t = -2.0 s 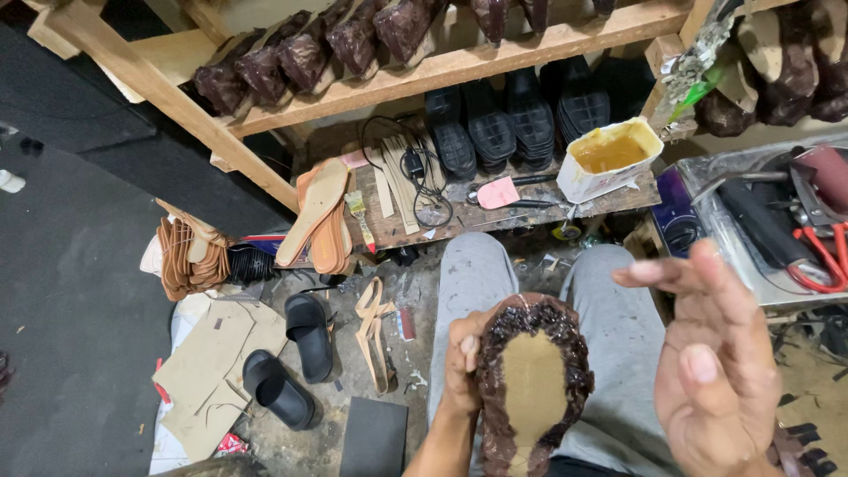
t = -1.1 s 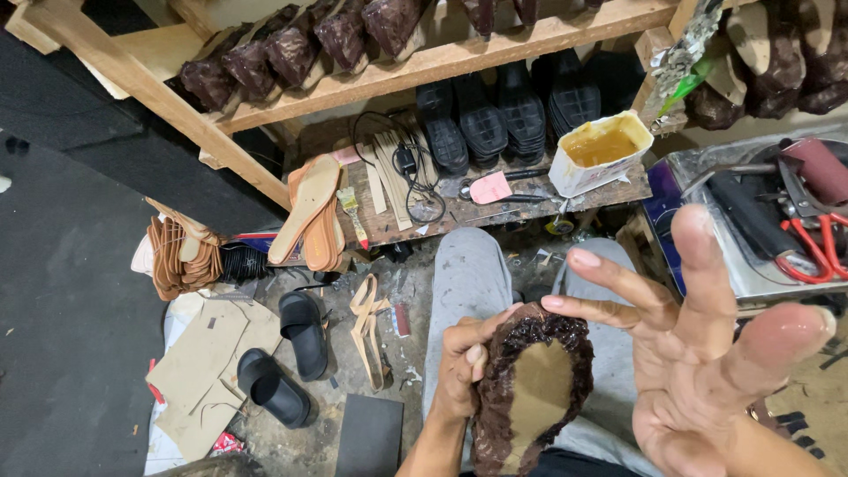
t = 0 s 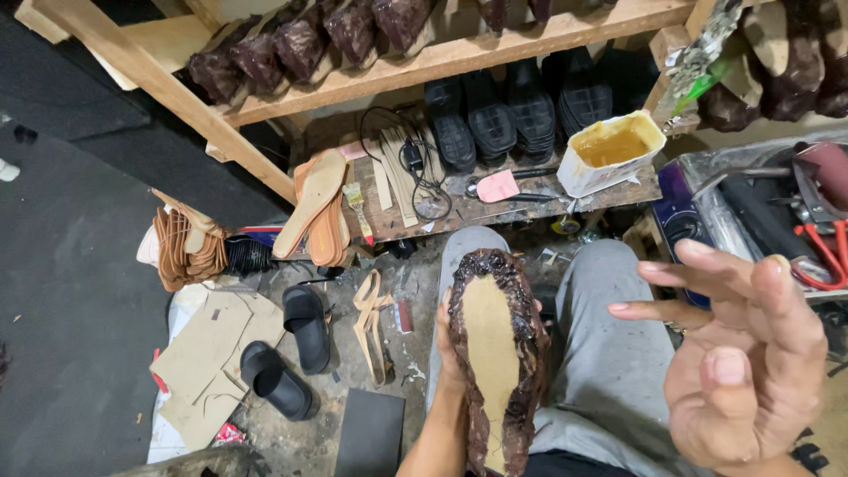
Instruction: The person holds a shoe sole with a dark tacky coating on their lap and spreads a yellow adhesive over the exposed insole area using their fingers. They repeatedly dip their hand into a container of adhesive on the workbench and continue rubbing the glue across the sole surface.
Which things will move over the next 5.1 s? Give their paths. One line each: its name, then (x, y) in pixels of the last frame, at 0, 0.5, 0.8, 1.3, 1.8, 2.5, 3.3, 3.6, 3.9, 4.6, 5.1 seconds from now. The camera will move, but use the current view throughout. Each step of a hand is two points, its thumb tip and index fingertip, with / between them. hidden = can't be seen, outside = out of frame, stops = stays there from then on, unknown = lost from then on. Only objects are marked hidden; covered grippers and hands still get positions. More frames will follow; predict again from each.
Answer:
brown lace shoe on a last with tan insole: (496, 362) (490, 350) (503, 355) (525, 351) (539, 360) (539, 372) stops
left hand: (449, 297)/(502, 279) (441, 272)/(504, 265) (454, 311)/(495, 296) (496, 338)/(490, 281) (518, 364)/(506, 298) (516, 367)/(511, 299) (514, 360)/(511, 295) (516, 355)/(514, 292) (515, 352)/(512, 292) (519, 362)/(515, 299) (522, 369)/(518, 303)
right hand: (721, 345)/(779, 259) (686, 238)/(745, 176) (616, 176)/(633, 136) (617, 144)/(640, 156) (642, 359)/(548, 276) (613, 380)/(560, 296) (607, 394)/(562, 322) (598, 392)/(558, 331) (606, 402)/(560, 349) (607, 383)/(559, 336) (613, 366)/(562, 326)

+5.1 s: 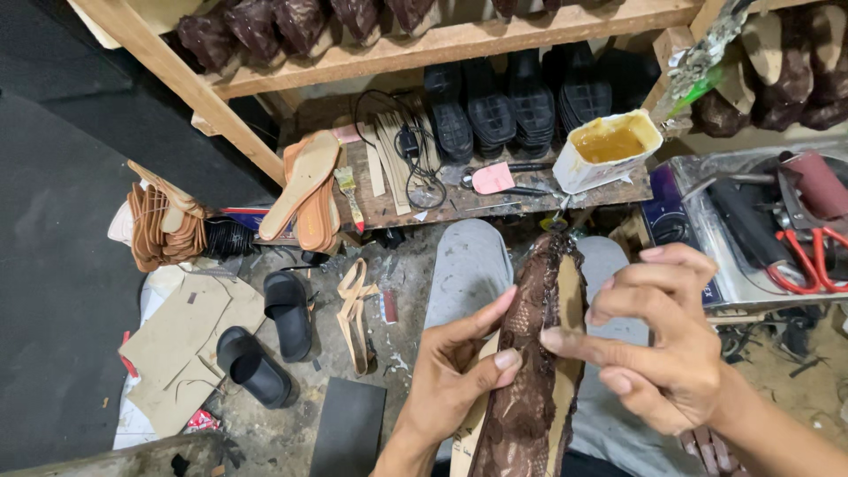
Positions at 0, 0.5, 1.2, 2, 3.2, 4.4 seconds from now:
brown lace shoe on a last with tan insole: (530, 368) (529, 365) (502, 347) (517, 342) (517, 358) (516, 366)
left hand: (513, 361)/(511, 295) (513, 357)/(511, 294) (453, 315)/(488, 306) (482, 327)/(485, 282) (477, 335)/(498, 288) (481, 327)/(497, 285)
right hand: (608, 358)/(559, 318) (594, 340)/(551, 307) (611, 134)/(614, 128) (624, 302)/(540, 258) (588, 365)/(549, 302) (579, 387)/(540, 344)

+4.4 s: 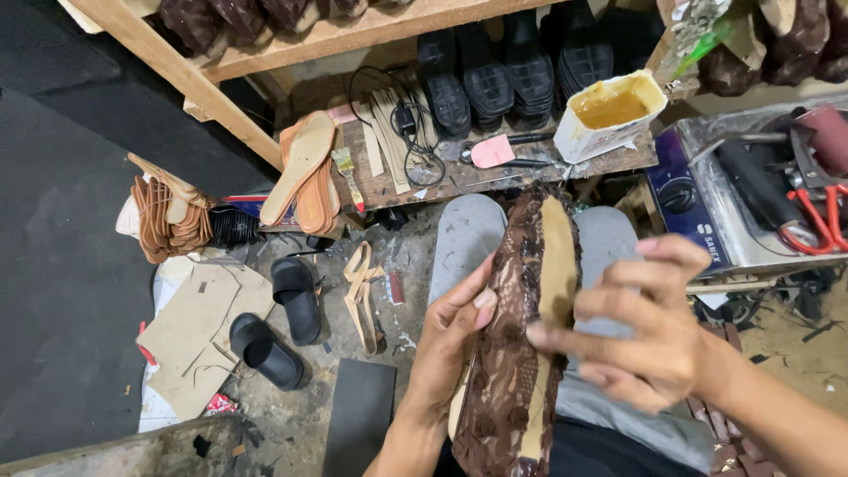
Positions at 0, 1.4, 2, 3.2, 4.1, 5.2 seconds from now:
brown lace shoe on a last with tan insole: (519, 338) (523, 339) (512, 318) (500, 295) (523, 284) (523, 281)
left hand: (482, 301)/(498, 259) (488, 318)/(507, 271) (507, 309)/(482, 250) (452, 307)/(478, 273) (491, 294)/(497, 234) (479, 295)/(493, 234)
right hand: (581, 354)/(541, 314) (582, 293)/(548, 261) (629, 244)/(585, 218) (596, 104)/(633, 106) (591, 318)/(553, 252) (568, 370)/(534, 318)

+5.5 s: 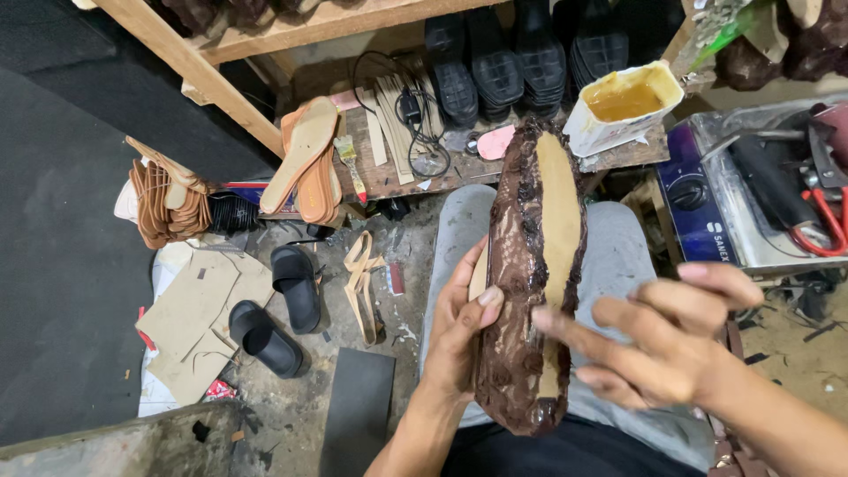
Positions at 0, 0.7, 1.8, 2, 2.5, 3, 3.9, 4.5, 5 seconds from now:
brown lace shoe on a last with tan insole: (531, 281) (533, 284) (527, 265) (524, 259) (503, 242) (515, 227) (540, 254) (539, 260) (542, 266)
left hand: (491, 295)/(501, 232) (494, 298)/(503, 235) (391, 333)/(486, 221) (456, 377)/(440, 216) (509, 298)/(463, 236) (528, 281)/(495, 232) (537, 301)/(520, 265) (539, 308)/(520, 261) (540, 303)/(524, 255)
right hand: (573, 371)/(550, 320) (585, 393)/(543, 343) (617, 197)/(632, 110) (611, 191)/(625, 116) (620, 116)/(633, 102) (649, 173)/(614, 184) (611, 347)/(561, 274) (611, 384)/(554, 312) (604, 372)/(555, 309)

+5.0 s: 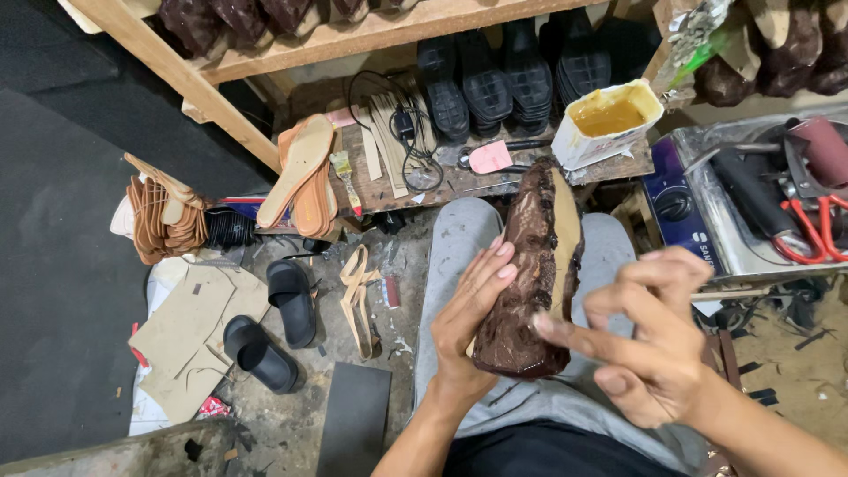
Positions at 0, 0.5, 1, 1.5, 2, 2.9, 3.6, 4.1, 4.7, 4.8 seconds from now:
brown lace shoe on a last with tan insole: (531, 276) (537, 285) (535, 283) (512, 271) (505, 256) (523, 274) (532, 301) (531, 314) (530, 329) (532, 330)
left hand: (530, 312)/(514, 265) (532, 318)/(519, 266) (534, 320)/(522, 266) (506, 303)/(493, 260) (510, 292)/(490, 256) (527, 307)/(508, 267) (532, 327)/(518, 271) (539, 341)/(516, 270) (549, 375)/(526, 280) (550, 377)/(529, 283)
right hand: (591, 376)/(544, 316) (594, 364)/(546, 304) (593, 355)/(551, 310) (599, 112)/(610, 104) (639, 217)/(577, 227) (600, 346)/(540, 291) (590, 352)/(541, 301) (596, 348)/(533, 297) (592, 355)/(532, 292) (596, 360)/(536, 299)

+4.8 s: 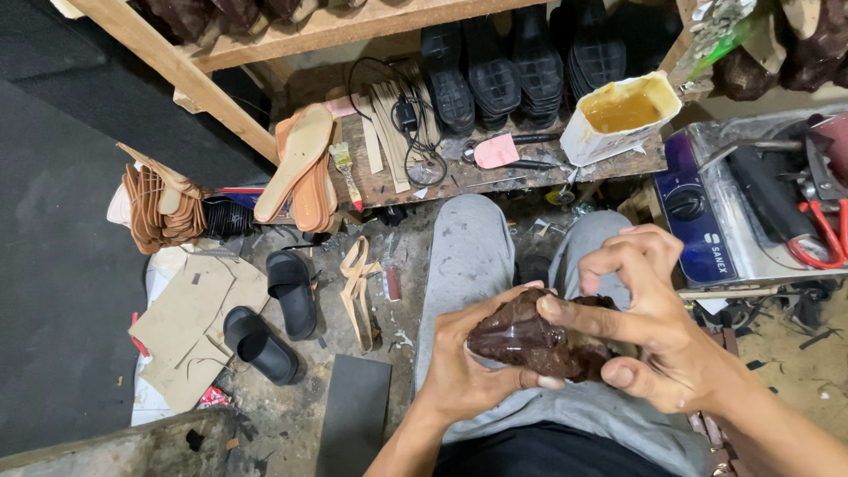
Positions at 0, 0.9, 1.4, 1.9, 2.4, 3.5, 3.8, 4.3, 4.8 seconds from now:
brown lace shoe on a last with tan insole: (538, 337) (532, 344) (529, 344) (518, 325) (500, 322) (509, 337) stops
left hand: (556, 386)/(536, 287) (491, 290)/(490, 243) (490, 282)/(494, 239) (459, 271)/(495, 249) (457, 268)/(472, 231) (454, 285)/(477, 230) (468, 279)/(482, 236) stops
right hand: (607, 376)/(544, 308) (557, 313)/(532, 250) (563, 291)/(531, 249) (620, 90)/(626, 91) (617, 143)/(612, 166) (540, 302)/(525, 232) (546, 302)/(528, 237) (547, 322)/(522, 253) (551, 331)/(530, 277)

